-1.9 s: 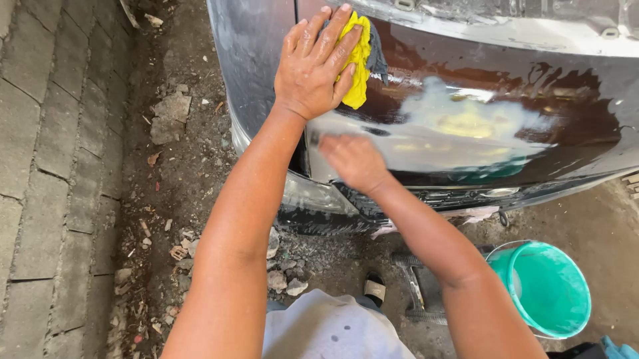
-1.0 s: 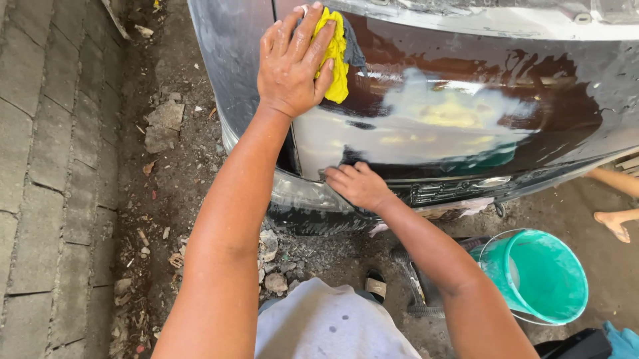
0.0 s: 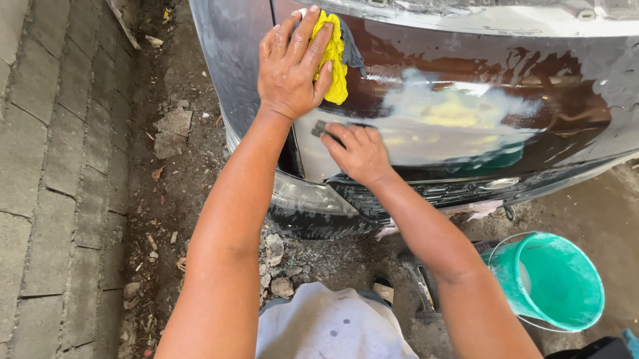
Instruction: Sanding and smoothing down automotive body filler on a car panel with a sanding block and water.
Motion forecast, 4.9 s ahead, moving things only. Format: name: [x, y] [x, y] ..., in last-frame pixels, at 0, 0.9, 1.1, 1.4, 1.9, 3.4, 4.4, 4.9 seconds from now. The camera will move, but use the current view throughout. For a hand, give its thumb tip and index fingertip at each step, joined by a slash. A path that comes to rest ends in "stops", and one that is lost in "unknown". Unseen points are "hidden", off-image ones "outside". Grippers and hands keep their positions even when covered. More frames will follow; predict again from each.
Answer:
yellow and grey cloth: [334, 56] [335, 56] [334, 59] [325, 52] [418, 79] [410, 77] [415, 79] [415, 78]
small dark sanding block: [323, 131] [414, 147] [343, 144] [442, 145] [473, 150] [436, 146] [452, 151] [482, 152]
left hand: [328, 61]/[328, 24] [328, 62]/[327, 25] [329, 64]/[327, 27] [323, 56]/[319, 19] [413, 83]/[428, 53] [403, 79]/[420, 50] stops
right hand: [333, 147]/[323, 136] [393, 148]/[406, 145] [336, 147]/[345, 139] [428, 144]/[439, 141] [456, 147]/[469, 145] [427, 143]/[442, 135] [444, 148]/[458, 140] [474, 146]/[489, 138]

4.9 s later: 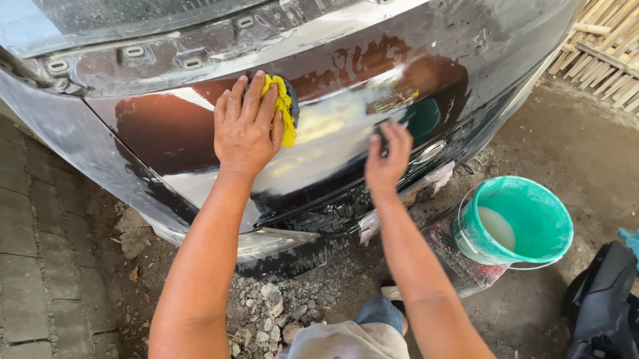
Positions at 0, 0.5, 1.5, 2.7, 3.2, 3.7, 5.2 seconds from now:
small dark sanding block: [383, 139] [403, 128] [382, 142] [343, 151] [345, 146] [342, 150] [388, 134]
right hand: [375, 136]/[382, 125] [395, 125]/[405, 113] [373, 141]/[384, 129] [344, 154]/[350, 141] [341, 153]/[346, 140] [342, 154]/[348, 142] [375, 135]/[382, 122]

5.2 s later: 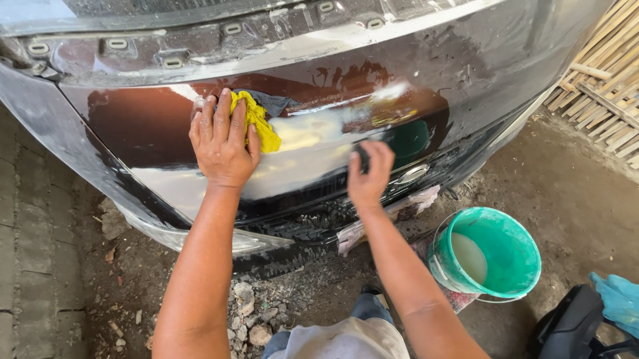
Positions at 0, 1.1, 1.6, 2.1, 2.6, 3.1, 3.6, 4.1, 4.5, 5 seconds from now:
small dark sanding block: [363, 157] [323, 165] [296, 168] [279, 170] [290, 182] [342, 161] [381, 146] [324, 169] [260, 186] [324, 167]
right hand: [351, 155]/[359, 144] [317, 165]/[325, 154] [292, 172]/[298, 160] [280, 176]/[283, 165] [287, 189]/[291, 178] [332, 160]/[341, 150] [372, 146]/[385, 135] [318, 171]/[324, 160] [265, 190]/[264, 179] [316, 166]/[327, 155]

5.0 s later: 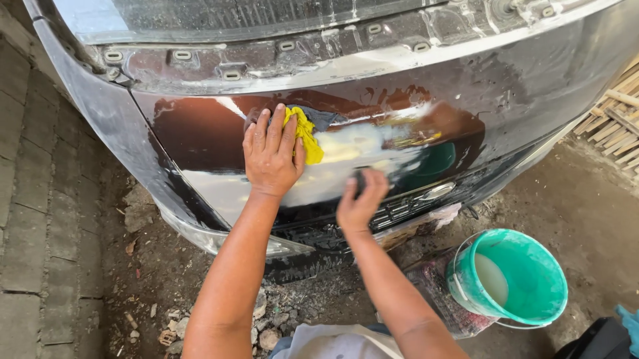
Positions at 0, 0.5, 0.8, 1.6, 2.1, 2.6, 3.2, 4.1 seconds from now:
small dark sanding block: [359, 181] [402, 171] [304, 182] [335, 184] [298, 195] [401, 170] [411, 166] [386, 171]
right hand: [350, 178]/[363, 169] [395, 170]/[409, 160] [304, 191]/[309, 178] [331, 190]/[336, 180] [302, 203]/[297, 193] [394, 167]/[408, 157] [396, 163]/[408, 154] [379, 167]/[395, 159]

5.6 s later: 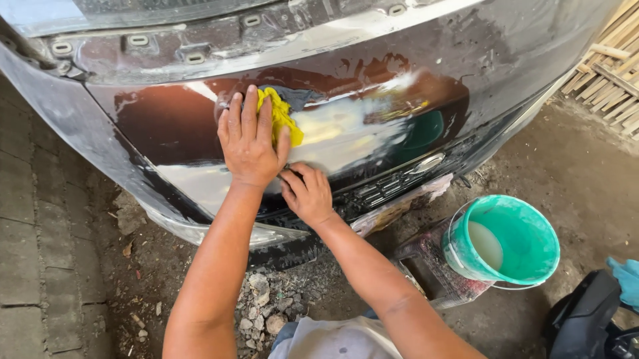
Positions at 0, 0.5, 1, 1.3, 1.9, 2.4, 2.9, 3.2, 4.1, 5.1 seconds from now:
yellow and grey cloth: [279, 115] [406, 125] [266, 179] [319, 165] [240, 111] [236, 113] [247, 114] [245, 116] [250, 117] [250, 118]
small dark sanding block: [286, 175] [428, 158] [392, 159] [392, 157] [332, 170] [392, 148] [378, 153] [332, 164] [302, 172] [365, 160]
left hand: [283, 126]/[268, 99] [405, 144]/[419, 118] [265, 193]/[290, 175] [322, 177]/[341, 155] [250, 129]/[237, 102] [245, 123]/[225, 100] [254, 127]/[239, 103] stops
right hand: [288, 182]/[287, 169] [421, 156]/[434, 149] [386, 160]/[399, 152] [384, 159]/[398, 150] [325, 169]/[331, 161] [384, 149]/[397, 139] [372, 149]/[382, 139] [325, 162]/[335, 152] [300, 180]/[303, 169] [364, 155]/[372, 144]

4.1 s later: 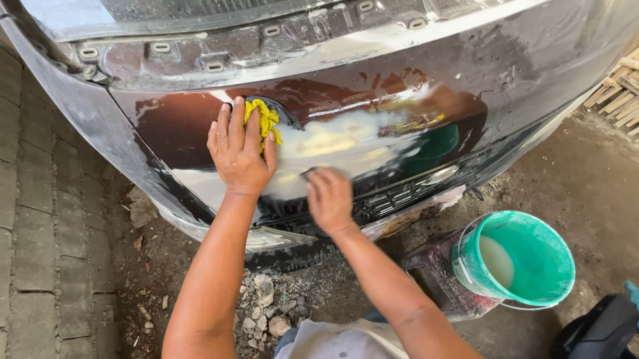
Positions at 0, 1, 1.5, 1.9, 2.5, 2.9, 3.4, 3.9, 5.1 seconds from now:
yellow and grey cloth: [262, 121] [261, 122] [260, 121] [272, 123] stops
small dark sanding block: [310, 177] [374, 168] [396, 160] [320, 169] [394, 163] [343, 173] [327, 175] [305, 180] [338, 174]
left hand: [268, 132]/[254, 109] [267, 131]/[252, 108] [267, 131]/[253, 108] [277, 136]/[264, 112] stops
right hand: [308, 184]/[312, 174] [374, 162]/[383, 152] [381, 157]/[393, 148] [327, 175]/[329, 166] [384, 162]/[398, 153] [345, 173]/[352, 162] [334, 177]/[338, 166] [311, 184]/[315, 174] [342, 171]/[354, 161]

